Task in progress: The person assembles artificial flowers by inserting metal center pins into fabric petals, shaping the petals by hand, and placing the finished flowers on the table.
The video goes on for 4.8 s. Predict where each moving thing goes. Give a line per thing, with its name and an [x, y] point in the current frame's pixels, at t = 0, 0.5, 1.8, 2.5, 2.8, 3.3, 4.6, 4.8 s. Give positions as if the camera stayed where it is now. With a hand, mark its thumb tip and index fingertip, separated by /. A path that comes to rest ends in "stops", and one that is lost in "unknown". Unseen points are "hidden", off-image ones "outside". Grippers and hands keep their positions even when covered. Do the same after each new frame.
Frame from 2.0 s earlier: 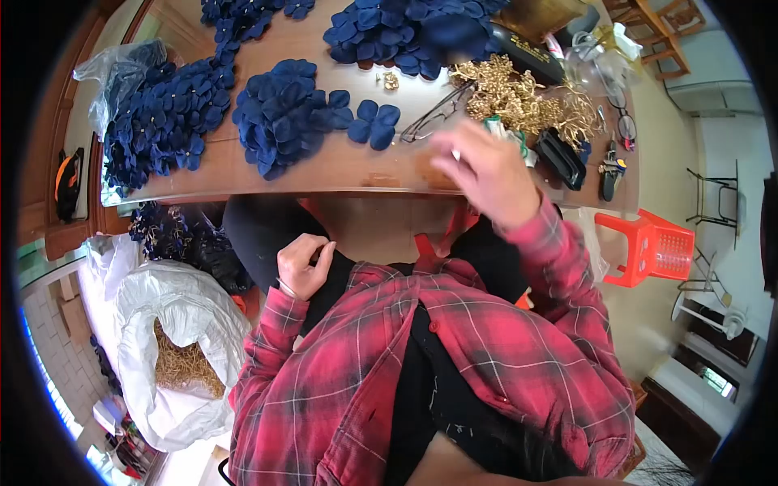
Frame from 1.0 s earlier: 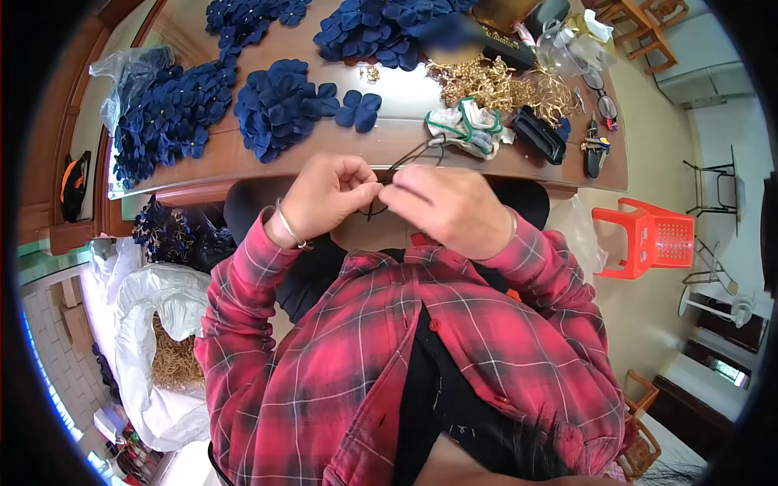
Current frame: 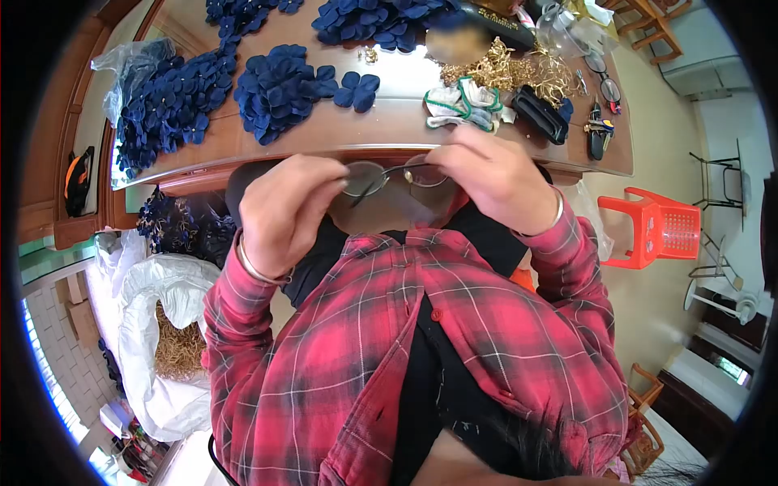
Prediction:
thin black-framed eyeglasses: [394, 174] [438, 240] hidden hidden hidden hidden hidden hidden
navy four-petal fabric flower: [356, 91] [356, 91] [356, 91] [356, 91] [356, 91] [361, 92] [354, 104] [361, 109]
left hand: [338, 192]/[348, 180] [280, 342]/[250, 340] unknown
right hand: [451, 170]/[441, 163] [600, 323]/[615, 323] [635, 268]/[656, 282] [383, 55]/[375, 48] [360, 49]/[359, 48] [359, 56]/[364, 54] [374, 110]/[374, 102] [385, 106]/[385, 100]

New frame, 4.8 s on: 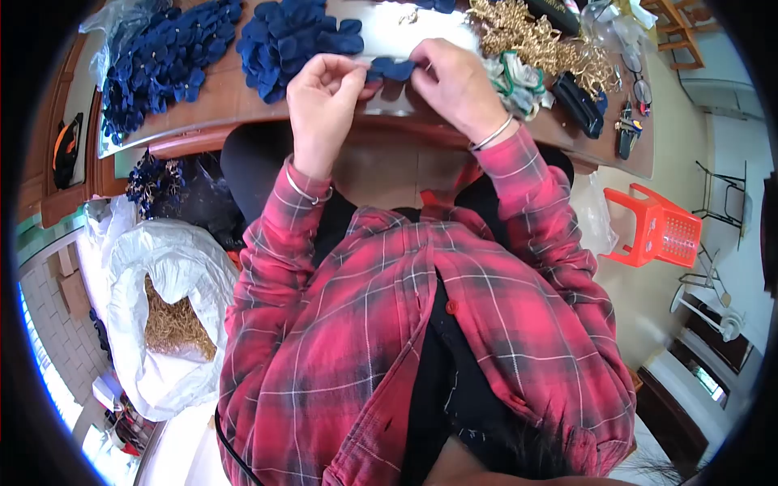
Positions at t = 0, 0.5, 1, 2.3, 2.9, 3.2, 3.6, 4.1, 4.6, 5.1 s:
navy four-petal fabric flower: [389, 70] [391, 80] [390, 85] [407, 119] [405, 122] [404, 125] [409, 128] [461, 129] [437, 136] [448, 146]
small gold center pin: hidden hidden [423, 75] [418, 123] [415, 126] [413, 130] hidden hidden hidden hidden
left hand: [361, 74]/[359, 69] [378, 79]/[371, 63] [383, 91]/[370, 78] [400, 129]/[406, 123] [403, 135]/[411, 126] [403, 140]/[413, 131] [409, 142]/[416, 136] [453, 132]/[459, 134] [427, 142]/[436, 142] [442, 157]/[454, 157]
right hand: [419, 70]/[421, 64] [425, 71]/[419, 64] [435, 79]/[433, 72] [426, 134]/[421, 124] [425, 136]/[421, 128] [424, 138]/[422, 132] [427, 142]/[429, 138] [483, 142]/[488, 138] [459, 160]/[466, 148] [462, 161]/[459, 138]

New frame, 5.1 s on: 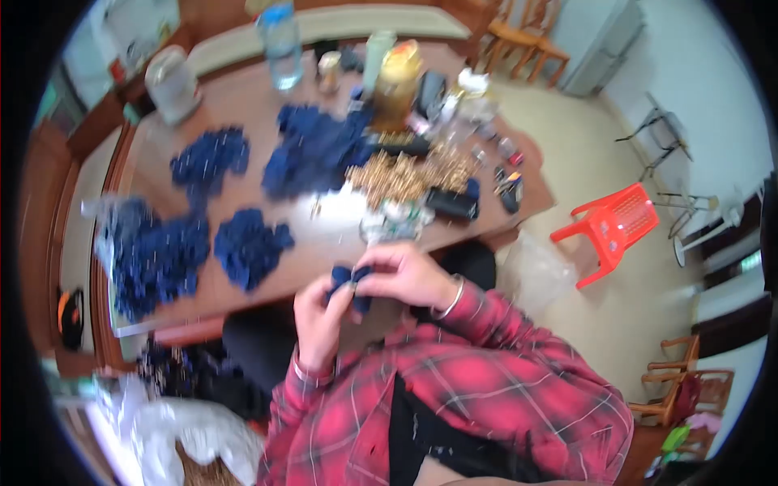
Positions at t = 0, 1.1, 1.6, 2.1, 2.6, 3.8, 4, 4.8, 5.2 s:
navy four-petal fabric flower: [350, 284] [353, 278] [356, 287] [366, 303] [369, 315] stops
small gold center pin: hidden [354, 280] [357, 288] [360, 297] [363, 306] stops
left hand: [349, 292]/[356, 289] [351, 290]/[345, 280] [352, 304]/[346, 290] [357, 312]/[358, 301] [361, 323]/[357, 307] [363, 329]/[366, 317] stops
right hand: [363, 289]/[356, 278] [359, 285]/[360, 273] [366, 292]/[362, 281] [372, 304]/[363, 295] [377, 311]/[369, 308] [379, 322]/[373, 315] [379, 324]/[375, 315] [375, 320]/[371, 312] [377, 319]/[371, 308]

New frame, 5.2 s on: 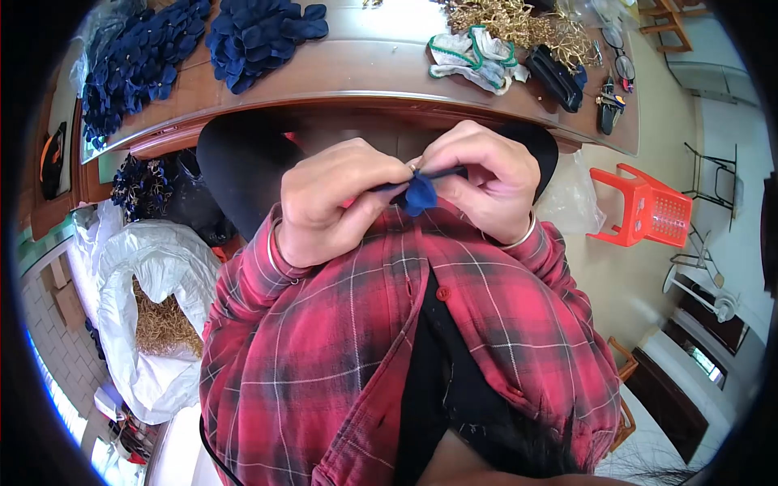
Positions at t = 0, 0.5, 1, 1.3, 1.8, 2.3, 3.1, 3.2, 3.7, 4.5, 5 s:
navy four-petal fabric flower: [418, 187] [403, 157] [398, 152] [398, 148] [391, 143] [397, 89] hidden hidden hidden hidden hidden
navy four-petal fabric flower: [311, 22] [311, 22] [311, 22] [311, 22] [311, 22] [311, 22] [311, 22] [311, 22] [311, 22] [324, 52] [353, 89]
small gold center pin: [412, 165] [403, 156] [398, 152] [395, 149] [391, 143] [397, 89] hidden hidden hidden hidden hidden
small gold center pin: hidden hidden hidden hidden hidden hidden hidden hidden hidden [378, 55] [372, 92]
left hand: [386, 192]/[404, 179] [394, 166]/[397, 153] [394, 161]/[393, 157] [389, 157]/[389, 154] [388, 158]/[389, 154] [378, 120]/[381, 117] [345, 141]/[348, 136] [339, 140]/[343, 136] [307, 111]/[307, 101] [319, 64]/[313, 63] [335, 111]/[331, 94]
right hand: [422, 187]/[424, 169] [416, 155]/[411, 146] [411, 148]/[406, 141] [408, 149]/[404, 143] [406, 148]/[403, 147] [412, 86]/[407, 87] outside [368, 1]/outside [373, 2]/outside [388, 45]/[375, 47] [382, 85]/[371, 84]

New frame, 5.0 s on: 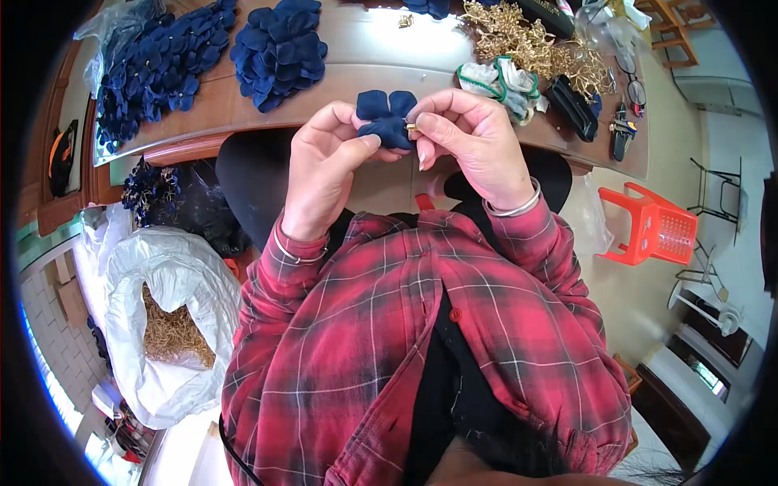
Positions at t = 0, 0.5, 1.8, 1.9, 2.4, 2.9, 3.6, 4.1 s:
navy four-petal fabric flower: [388, 119] [392, 131] [398, 141] [398, 141] [404, 149] [409, 173] [419, 209] [421, 218]
small gold center pin: [411, 126] [410, 134] [402, 146] [402, 146] hidden hidden hidden [419, 197]
left hand: [372, 141]/[368, 124] [377, 146]/[382, 119] [393, 153]/[396, 135] [392, 153]/[397, 134] [395, 160]/[401, 139] [398, 181]/[398, 152] [397, 206]/[414, 194] [398, 217]/[418, 207]
right hand: [422, 121]/[410, 118] [418, 130]/[408, 125] [412, 153]/[412, 149] [414, 157]/[414, 153] [416, 152]/[411, 127] [427, 176]/[423, 162] [431, 204]/[427, 193] [430, 217]/[429, 207]

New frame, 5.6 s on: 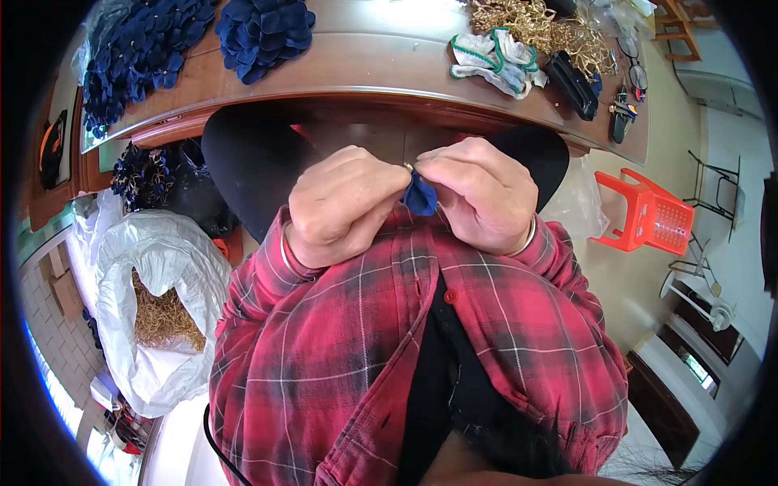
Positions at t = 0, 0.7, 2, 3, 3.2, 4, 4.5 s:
navy four-petal fabric flower: [418, 192] [404, 160] [396, 148] [391, 147] [388, 143] outside hidden
small gold center pin: [410, 168] [407, 159] [400, 148] [396, 148] [394, 146] outside hidden
left hand: [397, 187]/[408, 175] [394, 165]/[397, 161] [400, 161]/[398, 152] [392, 157]/[392, 158] [385, 153]/[384, 153] [375, 133]/[377, 129] [364, 137]/[364, 135]
right hand: [425, 176]/[419, 164] [421, 157]/[414, 153] [406, 138]/[402, 140] [406, 138]/[400, 136] [405, 134]/[401, 134] outside outside

